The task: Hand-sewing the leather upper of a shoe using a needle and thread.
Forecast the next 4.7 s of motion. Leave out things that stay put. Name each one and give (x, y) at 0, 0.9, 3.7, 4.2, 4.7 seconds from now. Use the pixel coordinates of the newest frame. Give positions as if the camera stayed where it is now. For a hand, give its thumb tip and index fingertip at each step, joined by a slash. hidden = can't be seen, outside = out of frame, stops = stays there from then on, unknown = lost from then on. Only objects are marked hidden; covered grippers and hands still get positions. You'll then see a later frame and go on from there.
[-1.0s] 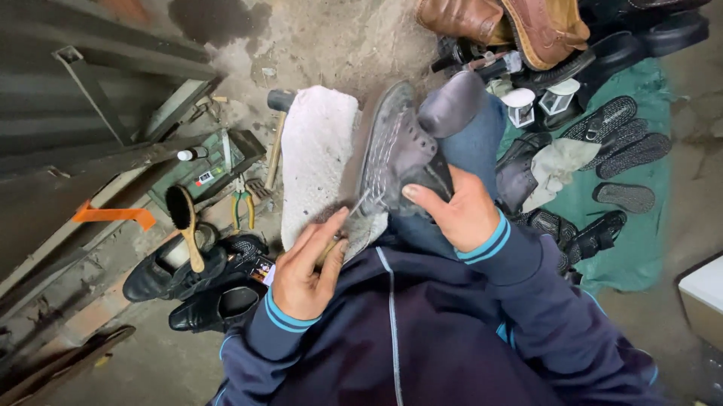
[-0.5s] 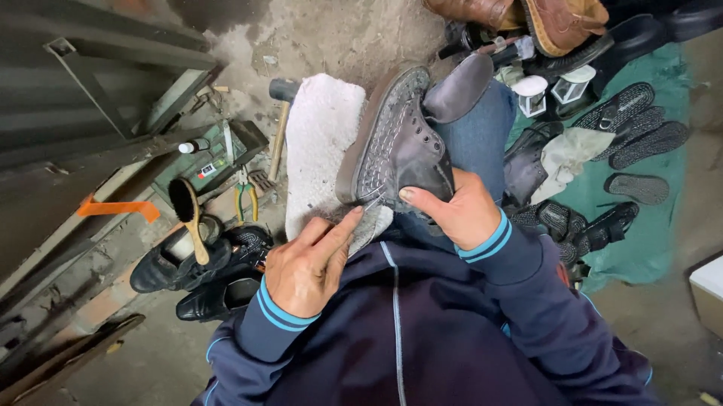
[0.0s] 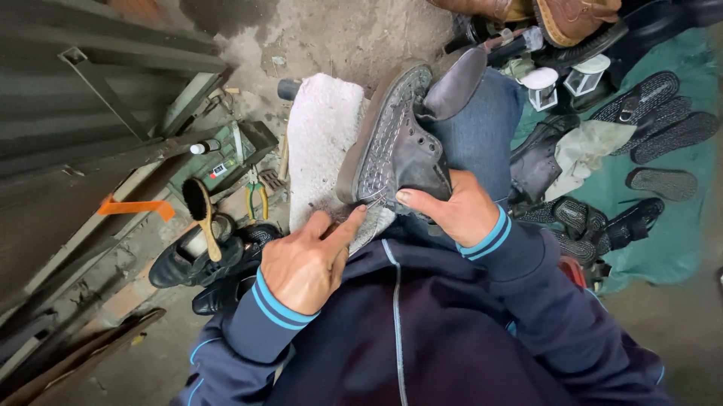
left hand: (340, 237)/(365, 212) (366, 227)/(383, 190) (337, 211)/(361, 188) (350, 208)/(344, 203) (369, 197)/(332, 193)
right hand: (405, 196)/(406, 178) (396, 177)/(392, 176) unknown

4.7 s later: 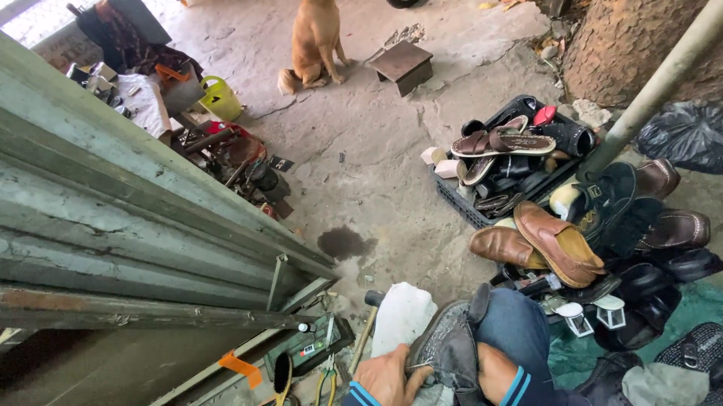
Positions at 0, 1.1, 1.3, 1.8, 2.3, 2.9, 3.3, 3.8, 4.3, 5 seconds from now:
dark gray leather boot: hidden (460, 346) (464, 355) (461, 353) (465, 344) (462, 341) (465, 341) (467, 344) (446, 343) (407, 346)
stitching awl needle: hidden (390, 369) (430, 373) (419, 392) (423, 382) (420, 385) (430, 389) (434, 393) (383, 386) (358, 362)
white sewing thread: hidden (434, 352) (432, 353) (430, 374) (516, 370) (510, 364) (513, 382) (523, 397) (503, 379) (474, 352)
left hand: (432, 368)/(404, 363) (409, 365)/(412, 356) (427, 372)/(431, 363) (422, 384)/(406, 398) (429, 367)/(429, 370) (429, 372)/(430, 372) (434, 375)/(434, 378) (445, 387)/(437, 368) (408, 380)/(405, 353) (391, 362)/(379, 324)

